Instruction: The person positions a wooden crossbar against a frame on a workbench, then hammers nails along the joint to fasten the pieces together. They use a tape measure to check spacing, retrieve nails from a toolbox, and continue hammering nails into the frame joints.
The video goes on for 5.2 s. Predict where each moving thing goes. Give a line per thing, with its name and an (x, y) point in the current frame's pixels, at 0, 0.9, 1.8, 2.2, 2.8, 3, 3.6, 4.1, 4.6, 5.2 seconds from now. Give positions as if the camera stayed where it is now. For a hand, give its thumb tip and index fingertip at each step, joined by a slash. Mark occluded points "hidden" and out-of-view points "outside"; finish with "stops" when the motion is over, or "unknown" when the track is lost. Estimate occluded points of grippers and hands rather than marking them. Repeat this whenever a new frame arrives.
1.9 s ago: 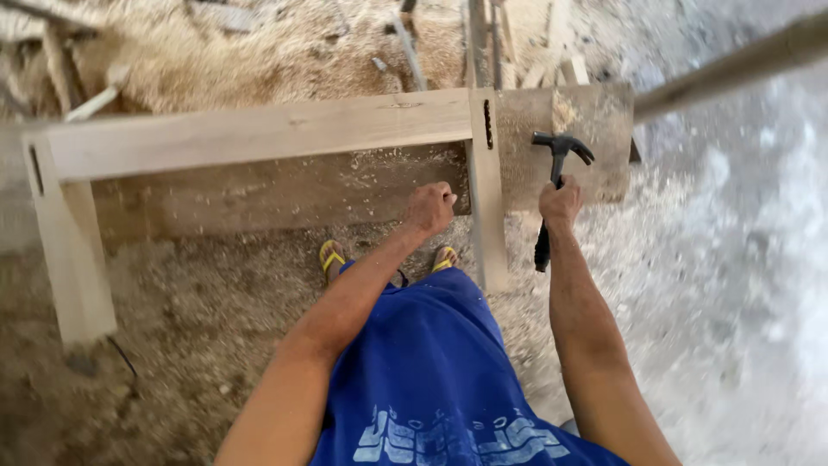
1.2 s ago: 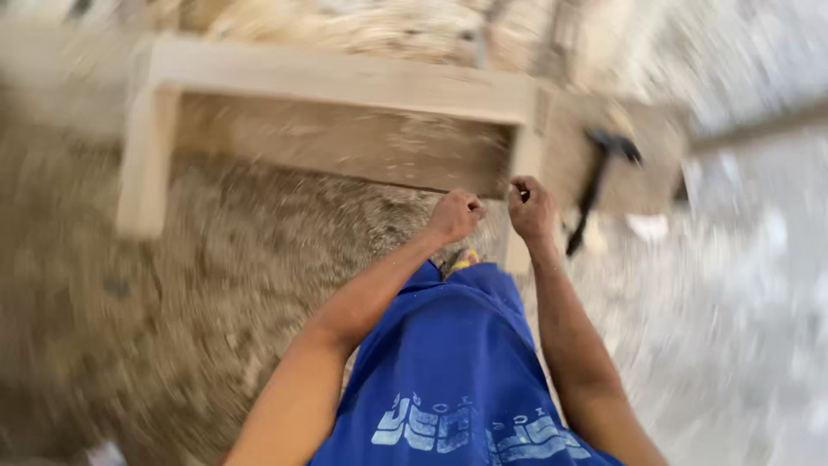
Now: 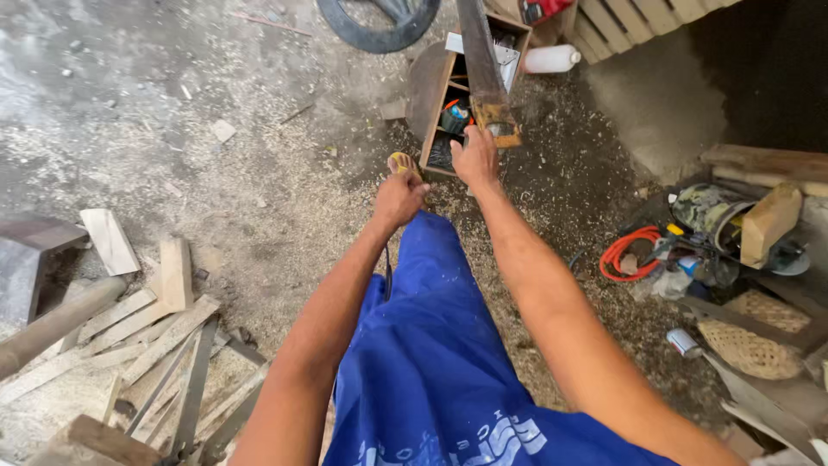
tape measure with teal and orange case: (454, 118) (400, 147) outside outside outside outside outside outside outside outside
left hand: (438, 179)/(425, 177) (385, 118)/(387, 118) outside outside outside outside outside outside outside outside
right hand: (444, 129)/(462, 112) (389, 162)/(386, 123) outside outside outside outside outside outside outside outside

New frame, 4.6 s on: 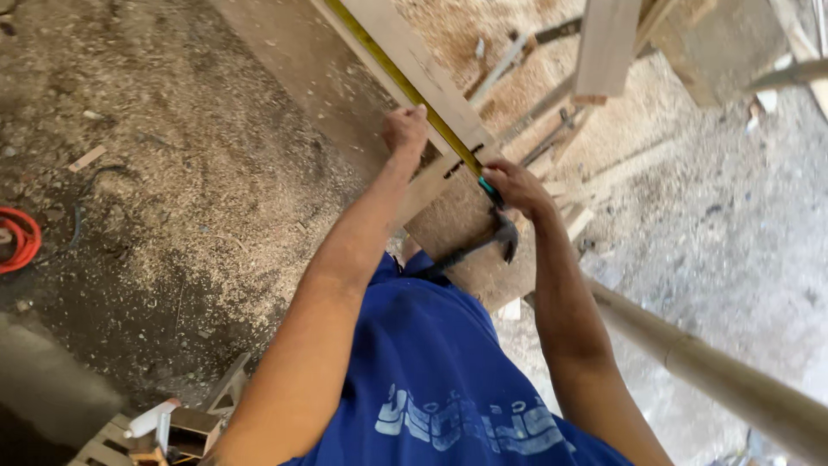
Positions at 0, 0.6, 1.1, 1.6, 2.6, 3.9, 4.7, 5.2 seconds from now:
tape measure with teal and orange case: (492, 188) (486, 189) (486, 189) (482, 188) (407, 385) outside (165, 461) (165, 461)
left hand: (428, 99)/(422, 112) (440, 128)/(439, 142) (442, 130)/(437, 142) (440, 134)/(438, 144) (434, 371)/(424, 367) outside (183, 458)/(186, 447) (182, 452)/(185, 444)
right hand: (483, 170)/(480, 167) (476, 175)/(477, 171) (478, 178)/(479, 172) (475, 177)/(478, 170) (414, 374)/(431, 372) outside outside (165, 465)/outside

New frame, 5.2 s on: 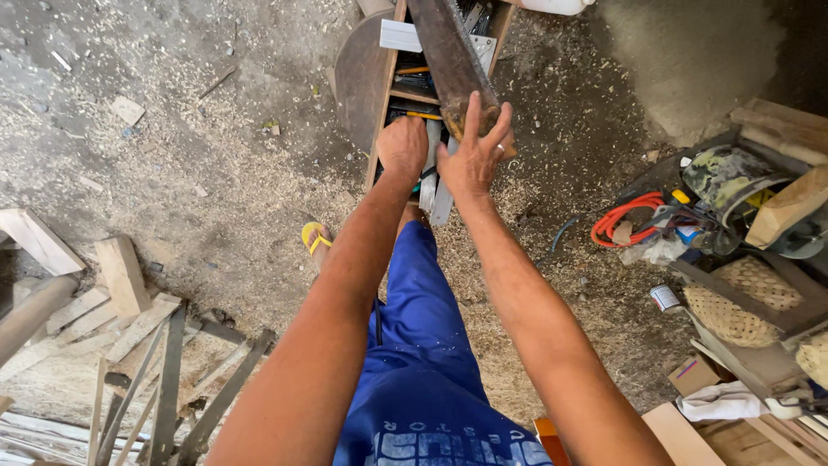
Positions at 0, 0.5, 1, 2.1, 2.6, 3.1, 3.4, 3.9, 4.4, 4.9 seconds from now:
black claw hammer: outside outside outside outside outside outside outside outside (89, 461) outside
small bunch of nails: hidden hidden (401, 155) (443, 169) (314, 195) (174, 463) hidden hidden hidden hidden
left hand: (418, 115)/(416, 122) (415, 125)/(409, 127) (421, 144)/(417, 154) (424, 114)/(418, 105) (296, 167)/(282, 146) outside outside outside outside outside
right hand: (432, 134)/(478, 63) (427, 134)/(458, 81) (402, 111)/(404, 92) (439, 119)/(424, 121) (306, 161)/(296, 175) outside/(166, 465) outside outside (116, 453)/(95, 443) outside/(105, 465)

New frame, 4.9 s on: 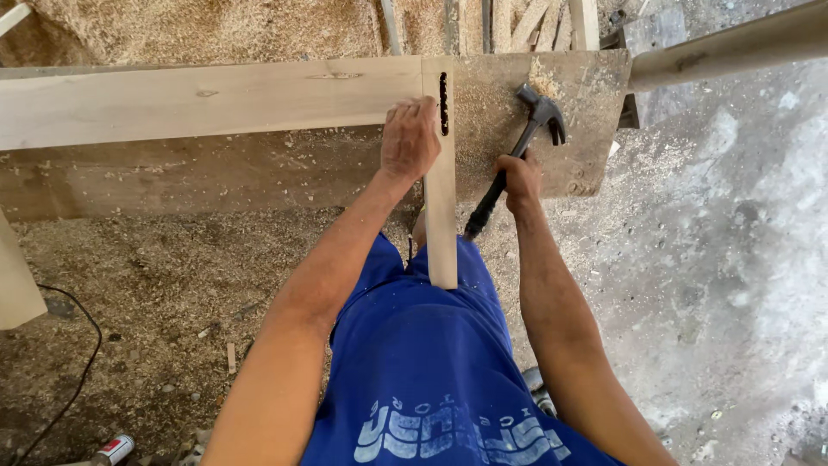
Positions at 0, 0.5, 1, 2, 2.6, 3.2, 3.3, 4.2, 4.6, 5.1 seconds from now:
black claw hammer: (520, 148) (515, 145) (515, 145) (515, 145) (515, 145) (515, 145) (515, 145) (519, 154) (523, 164) (490, 148)
left hand: (430, 114)/(430, 108) (398, 82)/(396, 86) (189, 115)/(188, 108) (37, 135)/outside (50, 135)/outside (105, 99)/(118, 103) (140, 92)/(155, 96) (411, 82)/(415, 74) (428, 76)/(435, 70) (426, 79)/(431, 74)
right hand: (497, 161)/(507, 152) (510, 123)/(523, 127) (282, 114)/(284, 84) outside (4, 130)/outside (126, 80)/(128, 82) (190, 80)/(185, 82) (496, 153)/(530, 154) (512, 163)/(523, 162) (476, 145)/(498, 144)

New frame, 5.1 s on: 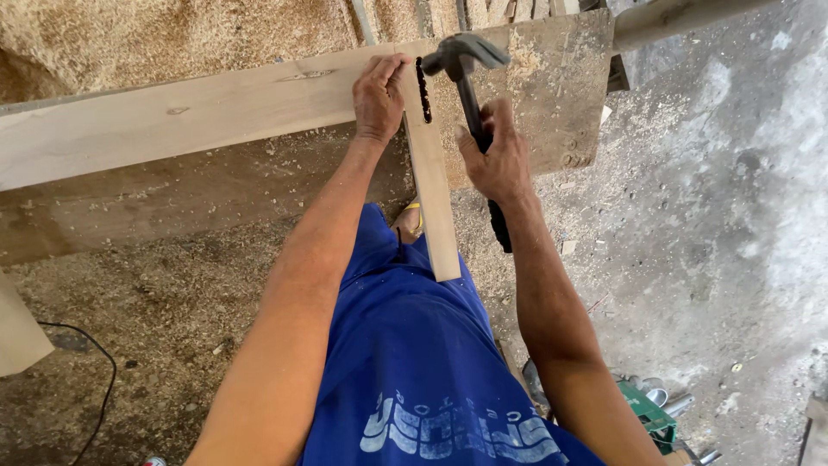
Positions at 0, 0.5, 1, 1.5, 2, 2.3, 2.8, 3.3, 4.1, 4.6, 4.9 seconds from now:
black claw hammer: (476, 127) (440, 103) (441, 107) (447, 109) (492, 123) (480, 112) (476, 111) (477, 57) (443, 48) (452, 88) (448, 103)
left hand: (401, 64)/(405, 58) (404, 69)/(411, 63) (406, 72)/(412, 66) (408, 73)/(415, 65) (435, 88)/(364, 44) (422, 86)/(370, 45) stops
right hand: (461, 126)/(485, 122) (439, 103)/(454, 121) (440, 114)/(453, 135) (447, 112)/(460, 136) (508, 95)/(487, 122) (490, 87)/(475, 111) (483, 88)/(472, 114) (475, 36)/(466, 71) (428, 37)/(444, 72) (461, 92)/(462, 118) (452, 114)/(454, 129)

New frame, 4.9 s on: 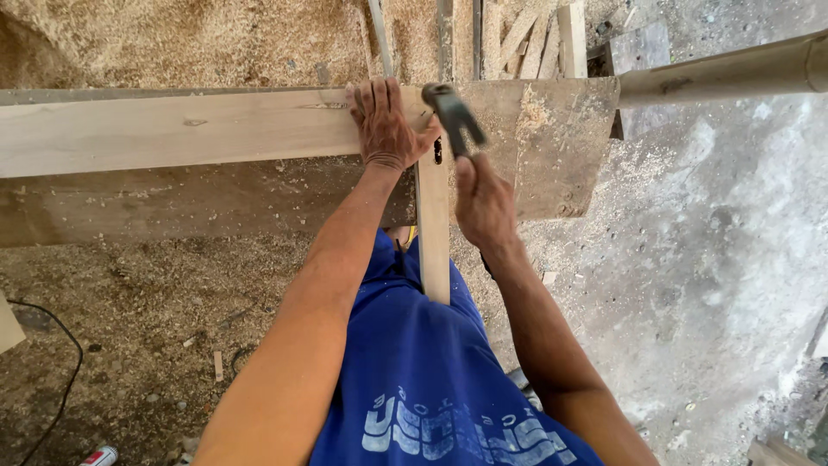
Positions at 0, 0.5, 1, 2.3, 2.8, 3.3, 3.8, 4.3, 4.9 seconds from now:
black claw hammer: (463, 155) (457, 159) (453, 151) (467, 156) (446, 152) (454, 144) (484, 149) (494, 156) (482, 147)
left hand: (431, 123)/(390, 79) (430, 123)/(388, 79) (434, 122)/(391, 79) (429, 120)/(391, 76) (433, 132)/(391, 83) (432, 113)/(387, 65) (432, 116)/(389, 73) (432, 124)/(392, 78) (408, 98)/(375, 60)
right hand: (463, 160)/(462, 171) (451, 156)/(458, 171) (446, 146)/(456, 159) (456, 160)/(463, 173) (445, 151)/(450, 153) (452, 146)/(460, 152) (475, 163)/(474, 151) (473, 168)/(471, 154) (472, 145)/(466, 143)

